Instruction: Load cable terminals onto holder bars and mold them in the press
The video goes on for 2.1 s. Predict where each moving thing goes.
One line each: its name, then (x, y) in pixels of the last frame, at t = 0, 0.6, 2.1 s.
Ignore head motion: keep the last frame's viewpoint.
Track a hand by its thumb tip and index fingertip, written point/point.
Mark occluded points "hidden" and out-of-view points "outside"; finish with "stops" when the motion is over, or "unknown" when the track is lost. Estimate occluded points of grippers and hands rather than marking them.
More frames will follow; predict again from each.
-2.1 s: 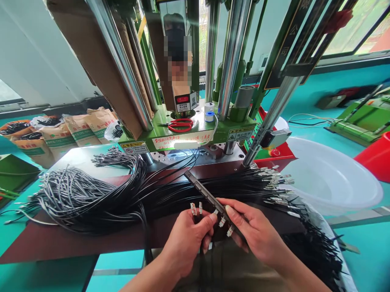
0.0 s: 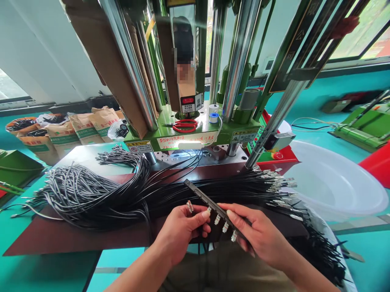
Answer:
metal terminal holder bar: (214, 208) (219, 212) (218, 215)
bunch of black cables with metal terminals: (206, 237) (209, 242) (210, 245)
left hand: (210, 213)/(210, 213) (209, 214)/(204, 221) (198, 214)/(194, 221)

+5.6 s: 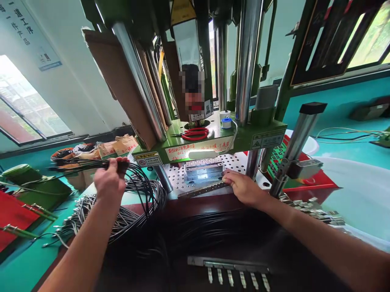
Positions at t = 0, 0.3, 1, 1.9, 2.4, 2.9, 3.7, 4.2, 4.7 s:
metal terminal holder bar: (229, 264) (229, 264) (229, 262) (211, 176) hidden hidden hidden hidden hidden
metal terminal holder bar: (205, 190) (204, 196) (202, 199) stops
bunch of black cables with metal terminals: (238, 282) (238, 282) (238, 287) (218, 193) (215, 187) (212, 187) (213, 192) (213, 194) (215, 185)
bunch of black cables with molded ends: (122, 167) (141, 185) (149, 186) hidden hidden hidden hidden hidden hidden
left hand: (116, 155)/(120, 158) (144, 171)/(145, 176) (159, 178)/(161, 181) (192, 178)/(190, 185) unknown
right hand: (227, 179)/(225, 186) (226, 190)/(225, 193) (285, 289)/(259, 258) (235, 169)/(227, 168) (213, 155)/(215, 154) (213, 166)/(212, 169) (200, 168)/(202, 166) (200, 171)/(205, 168) (219, 162)/(219, 164)

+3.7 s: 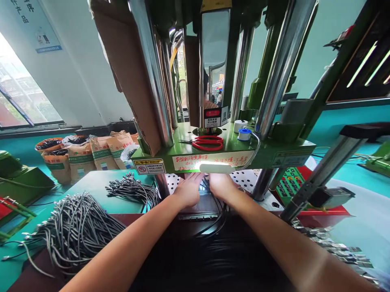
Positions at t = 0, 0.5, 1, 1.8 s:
left hand: (197, 191)/(204, 174) (197, 192)/(203, 178) (205, 179)/(210, 175) (217, 181)/(217, 179)
right hand: (205, 178)/(207, 176) (204, 181)/(209, 178) (227, 174)/(225, 175) (224, 183)/(218, 180)

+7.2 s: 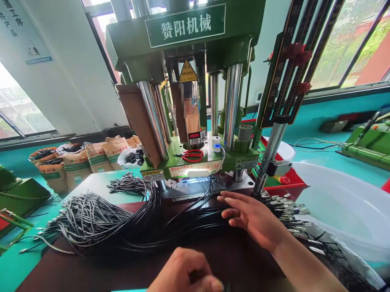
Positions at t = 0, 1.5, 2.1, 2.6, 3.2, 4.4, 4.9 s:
left hand: (217, 284)/(204, 290) (179, 209)/(182, 211) (179, 210)/(184, 208) (179, 210)/(183, 208) (182, 213)/(183, 209) (175, 206)/(178, 200) (187, 227)/(189, 214)
right hand: (225, 200)/(222, 195) (215, 208)/(214, 206) (202, 203)/(202, 204) (201, 207)/(202, 206) (200, 211)/(200, 203) (254, 196)/(249, 196) (287, 199)/(270, 196)

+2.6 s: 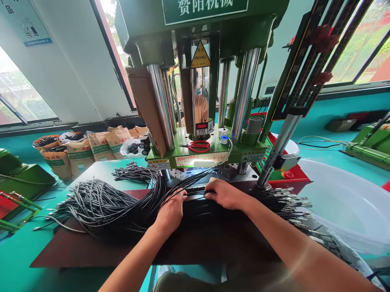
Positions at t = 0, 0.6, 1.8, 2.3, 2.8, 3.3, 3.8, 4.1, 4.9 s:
bunch of black cables with metal terminals: hidden hidden hidden hidden (253, 208) (235, 220) (235, 222) (241, 228) (226, 236)
left hand: (184, 197)/(188, 195) (187, 200)/(188, 196) (181, 193)/(183, 187) (193, 212)/(194, 200) (245, 213)/(246, 213) (240, 230)/(227, 229) (249, 232)/(245, 236) (253, 235)/(250, 236) (237, 245)/(228, 230)
right hand: (205, 195)/(205, 194) (204, 199)/(204, 192) (258, 187)/(253, 187) (291, 191)/(274, 187) (338, 232)/(322, 197) (250, 190)/(247, 191) (232, 192)/(229, 189) (232, 194)/(228, 194) (219, 188)/(218, 184)

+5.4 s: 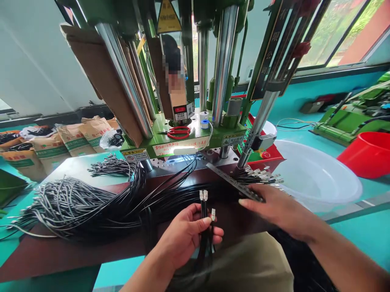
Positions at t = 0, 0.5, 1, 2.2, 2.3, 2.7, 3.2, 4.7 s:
metal terminal holder bar: (235, 183) (220, 191) (239, 171) (222, 177) (236, 175) (227, 193) (217, 196) hidden
bunch of black cables with metal terminals: (206, 223) (214, 225) (221, 228) (223, 228) (220, 225) (214, 219) (215, 222) (212, 227)
left hand: (211, 219)/(209, 214) (215, 218)/(219, 215) (229, 238)/(229, 228) (245, 246)/(242, 235) (243, 241)/(234, 229) (233, 222)/(230, 234) (233, 224)/(229, 235) (226, 222)/(221, 226)
right hand: (238, 198)/(238, 198) (221, 214)/(220, 210) (238, 192)/(234, 181) (225, 197)/(222, 188) (234, 198)/(234, 186) (244, 207)/(229, 197) (233, 208)/(220, 198) unknown

